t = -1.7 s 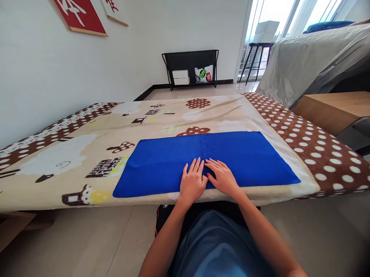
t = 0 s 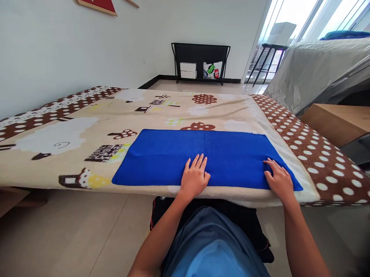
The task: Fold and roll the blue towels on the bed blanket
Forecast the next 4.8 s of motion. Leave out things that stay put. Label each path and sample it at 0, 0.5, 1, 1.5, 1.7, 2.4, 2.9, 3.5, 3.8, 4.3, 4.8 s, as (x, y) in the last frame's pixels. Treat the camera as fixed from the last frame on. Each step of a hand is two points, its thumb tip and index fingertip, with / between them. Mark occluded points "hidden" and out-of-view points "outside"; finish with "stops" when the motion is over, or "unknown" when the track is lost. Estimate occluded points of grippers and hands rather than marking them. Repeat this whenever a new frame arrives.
left hand: (206, 172)/(208, 158) (204, 172)/(207, 158) (145, 169)/(146, 158) (125, 172)/(125, 161) (171, 167)/(174, 152) (157, 165)/(157, 154) (135, 167)/(136, 157) (189, 153)/(194, 144) (136, 153)/(138, 144) (205, 148)/(209, 139) (156, 136)/(153, 131)
right hand: (267, 170)/(264, 162) (280, 171)/(278, 162) (280, 171)/(278, 162) (278, 170)/(281, 159) (238, 166)/(234, 155) (264, 167)/(261, 158) (280, 170)/(281, 161) (224, 155)/(218, 147) (266, 153)/(262, 145) (214, 149)/(209, 141) (260, 140)/(260, 135)

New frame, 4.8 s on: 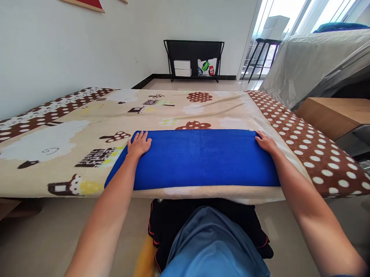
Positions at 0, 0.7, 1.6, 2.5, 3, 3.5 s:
blue towel: (200, 157) (200, 157) (200, 157) (198, 157) (199, 156) (208, 156)
left hand: (150, 138)/(147, 132) (200, 140)/(202, 133) (197, 127)/(199, 128) (200, 130)/(201, 131) (199, 127)/(201, 128) (194, 115)/(194, 116)
right hand: (256, 137)/(256, 132) (212, 151)/(210, 144) (231, 201)/(219, 187) (208, 191)/(207, 188) (207, 181)/(206, 192) (225, 186)/(228, 197)

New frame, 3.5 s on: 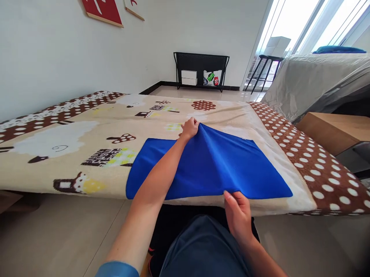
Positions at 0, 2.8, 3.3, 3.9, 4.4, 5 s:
blue towel: (209, 163) hidden hidden (212, 91) (207, 156) (208, 159)

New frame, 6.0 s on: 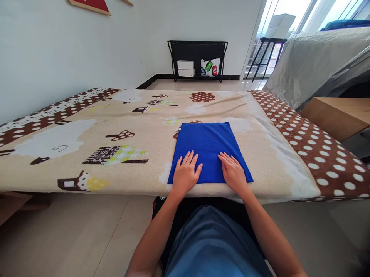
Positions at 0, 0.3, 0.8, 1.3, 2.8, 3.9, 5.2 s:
left hand: (201, 165)/(199, 154) (189, 170)/(191, 161) (200, 137)/(200, 130) (203, 132)/(202, 127) (210, 160)/(210, 150) (171, 183)/(178, 177) (168, 184)/(176, 178)
right hand: (224, 163)/(217, 156) (234, 166)/(225, 157) (209, 139)/(209, 133) (206, 134)/(204, 129) (212, 161)/(206, 151) (249, 182)/(243, 175) (248, 182)/(242, 177)

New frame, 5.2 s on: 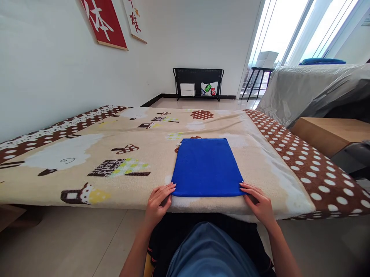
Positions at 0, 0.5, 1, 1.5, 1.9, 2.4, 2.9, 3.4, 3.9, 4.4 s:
left hand: (170, 196)/(177, 190) (166, 198)/(173, 194) (166, 195)/(167, 191) (168, 190)/(170, 187) (169, 190)/(170, 189) (168, 191)/(169, 189) (185, 201)/(193, 188) (168, 198)/(176, 191) (168, 194)/(174, 188) (166, 195)/(172, 191)
right hand: (245, 195)/(240, 190) (249, 197)/(242, 194) (248, 195)/(246, 191) (246, 191)/(246, 185) (247, 198)/(246, 190) (191, 206)/(184, 192) (196, 207)/(187, 195) (242, 201)/(236, 192) (246, 196)/(243, 190) (248, 194)/(245, 191)

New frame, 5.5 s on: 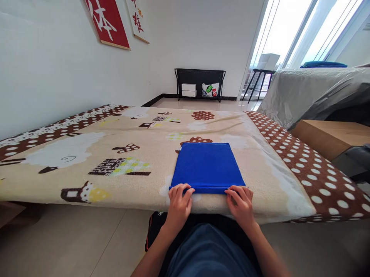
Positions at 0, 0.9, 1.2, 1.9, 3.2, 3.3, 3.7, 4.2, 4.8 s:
left hand: (187, 195)/(195, 190) (206, 202)/(217, 190) (193, 192)/(197, 181) (171, 194)/(178, 186) (181, 192)/(190, 183) (193, 196)/(204, 187) (191, 193)/(198, 182) (203, 194)/(211, 185) (179, 184)/(181, 180)
right hand: (231, 194)/(226, 192) (216, 201)/(209, 190) (230, 194)/(228, 182) (248, 197)/(244, 187) (239, 192)/(230, 182) (226, 195)/(215, 187) (227, 192)/(218, 182) (216, 193)/(207, 184) (240, 187)/(238, 180)

